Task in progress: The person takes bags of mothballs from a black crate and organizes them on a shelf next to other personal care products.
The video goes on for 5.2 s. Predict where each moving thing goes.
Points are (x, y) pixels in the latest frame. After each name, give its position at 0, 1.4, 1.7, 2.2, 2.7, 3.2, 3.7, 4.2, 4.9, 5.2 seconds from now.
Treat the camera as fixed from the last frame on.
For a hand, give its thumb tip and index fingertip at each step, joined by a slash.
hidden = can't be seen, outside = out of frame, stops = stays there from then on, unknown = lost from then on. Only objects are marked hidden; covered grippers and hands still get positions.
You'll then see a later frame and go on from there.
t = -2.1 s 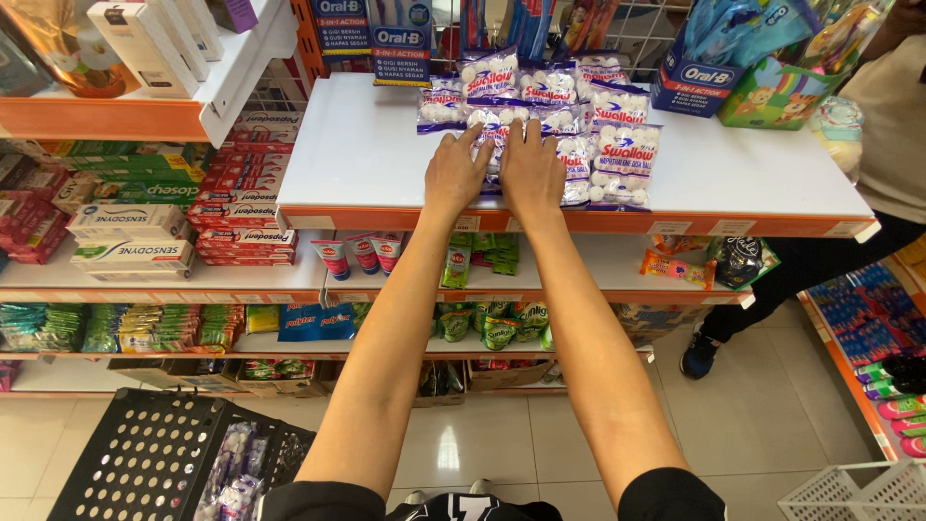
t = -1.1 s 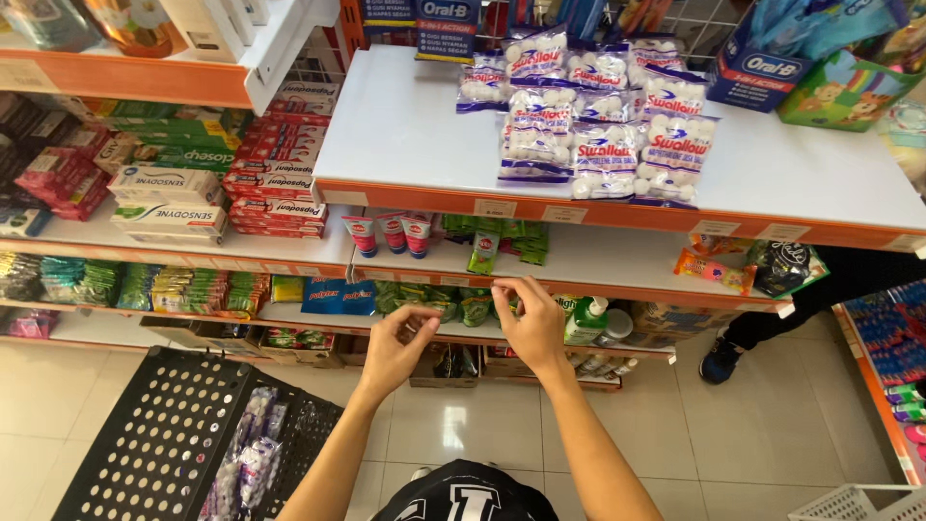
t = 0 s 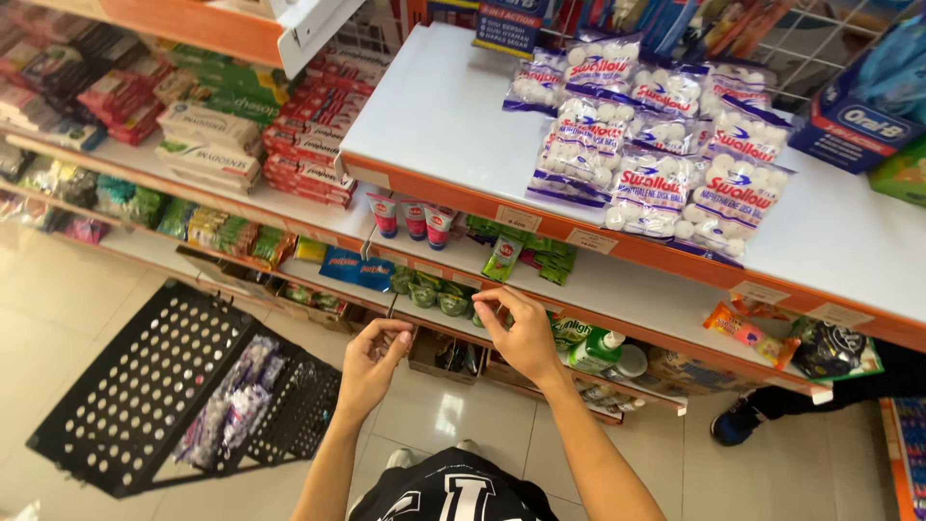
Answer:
purple and white Swallow mothball bag: hidden hidden hidden hidden hidden (233, 372) (229, 356) (231, 371) (250, 414) (266, 447)
left hand: (407, 335)/(410, 328) outside outside (337, 479)/(330, 472) (277, 463)/(267, 458) (240, 435)/(224, 433) (242, 432)/(225, 431) (246, 431)/(226, 427) (232, 439)/(259, 412) (273, 453)/(249, 454)
right hand: (480, 300)/(472, 300) (289, 510)/(280, 506) (270, 511)/(260, 508) (299, 437)/(289, 437) (277, 423)/(273, 418) (252, 400)/(233, 392) (236, 371)/(242, 343) (238, 365)/(228, 357) (265, 409)/(270, 415) (276, 422)/(277, 393)

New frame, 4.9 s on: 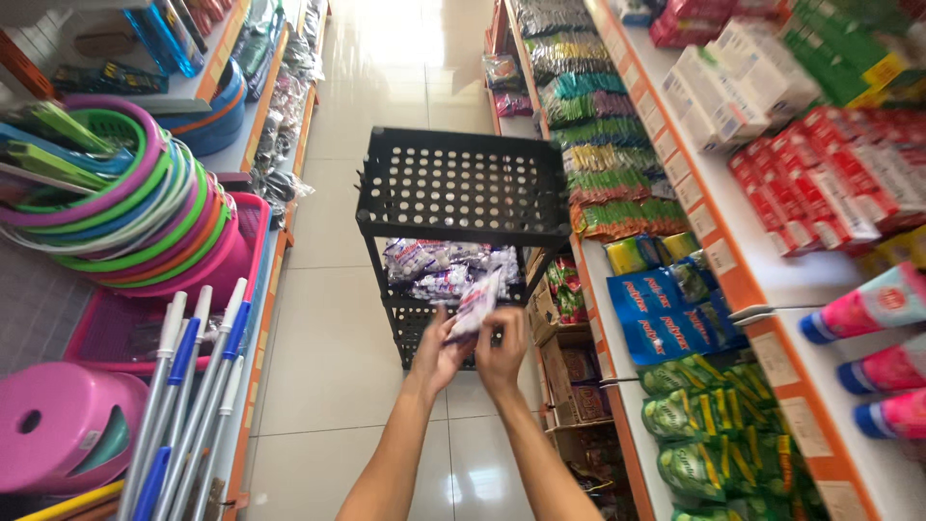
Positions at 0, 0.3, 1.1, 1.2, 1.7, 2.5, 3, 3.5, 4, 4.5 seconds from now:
purple and white Swallow mothball bag: (476, 304) (466, 344) (496, 381) (494, 390) (579, 237) (766, 113) outside hidden hidden hidden
left hand: (440, 301)/(469, 311) (454, 353)/(441, 327) (474, 347)/(482, 341) (488, 366)/(487, 344) (527, 180)/(528, 202) (726, 94)/(708, 120) outside outside unknown
right hand: (488, 316)/(486, 326) (503, 341)/(525, 322) (531, 311)/(514, 289) (527, 317)/(510, 290) (603, 171)/(582, 192) (790, 78)/(769, 95) outside unknown

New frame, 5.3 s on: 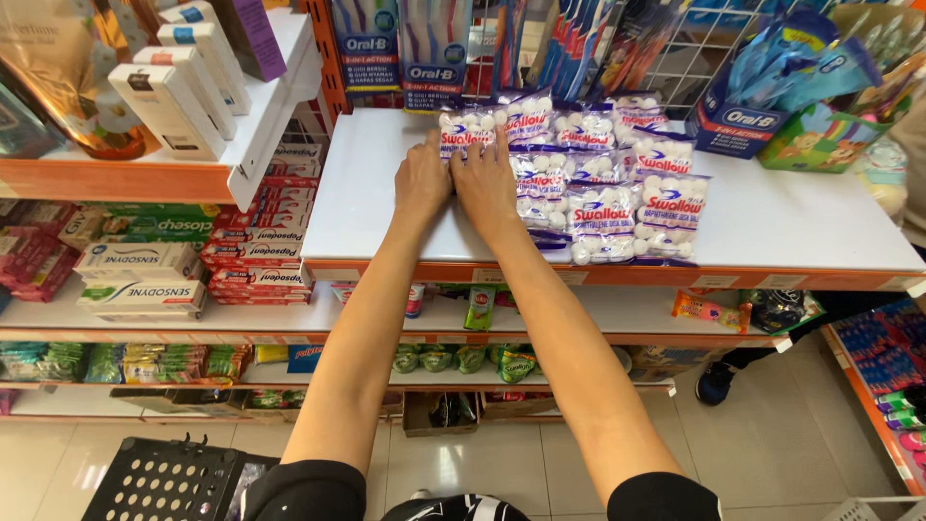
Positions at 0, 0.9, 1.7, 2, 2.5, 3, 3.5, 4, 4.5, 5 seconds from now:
purple and white Swallow mothball bag: (469, 139) (469, 151) (468, 149) (456, 172) stops
left hand: (455, 156)/(443, 137) (445, 180)/(439, 148) (446, 187)/(444, 168) (432, 237)/(432, 221) (374, 392)/(380, 385) (379, 509)/(371, 495) outside outside outside outside
right hand: (461, 163)/(459, 152) (463, 172)/(463, 169) (466, 177)/(464, 170) (444, 238)/(442, 222) (418, 359)/(414, 348) (405, 436)/(397, 432) outside outside outside outside/(237, 496)

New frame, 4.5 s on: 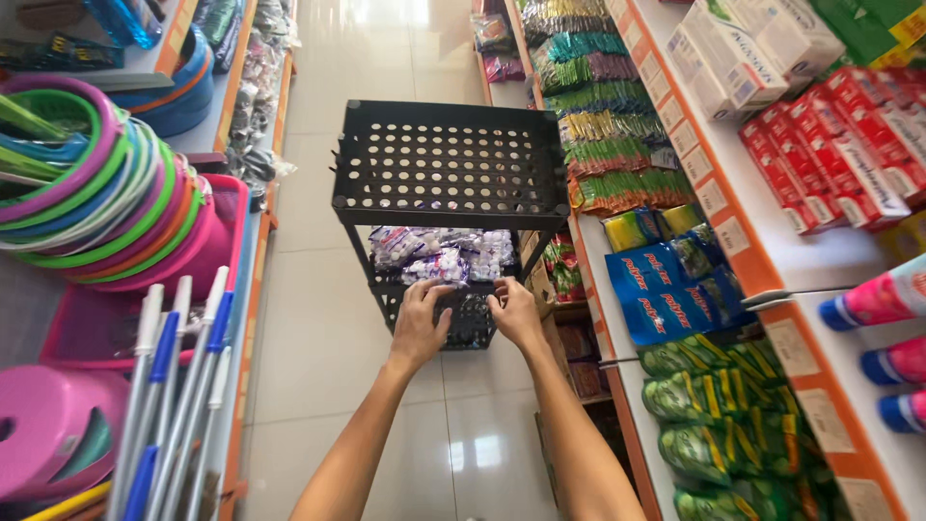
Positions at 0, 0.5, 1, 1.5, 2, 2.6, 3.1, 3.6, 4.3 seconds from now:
purple and white Swallow mothball bag: (492, 256) (493, 250) (497, 238) (488, 309) (489, 428) outside outside hidden hidden
left hand: (448, 312)/(450, 289) (457, 304)/(464, 281) (461, 301)/(464, 275) (480, 318)/(458, 296) (489, 376)/(476, 357) (506, 362)/(484, 351) (853, 296)/(735, 243) outside outside
right hand: (490, 298)/(494, 285) (475, 266)/(509, 247) (496, 255)/(498, 248) (490, 346)/(488, 330) (483, 407)/(489, 355) (565, 404)/(550, 459) outside/(888, 247) outside unknown

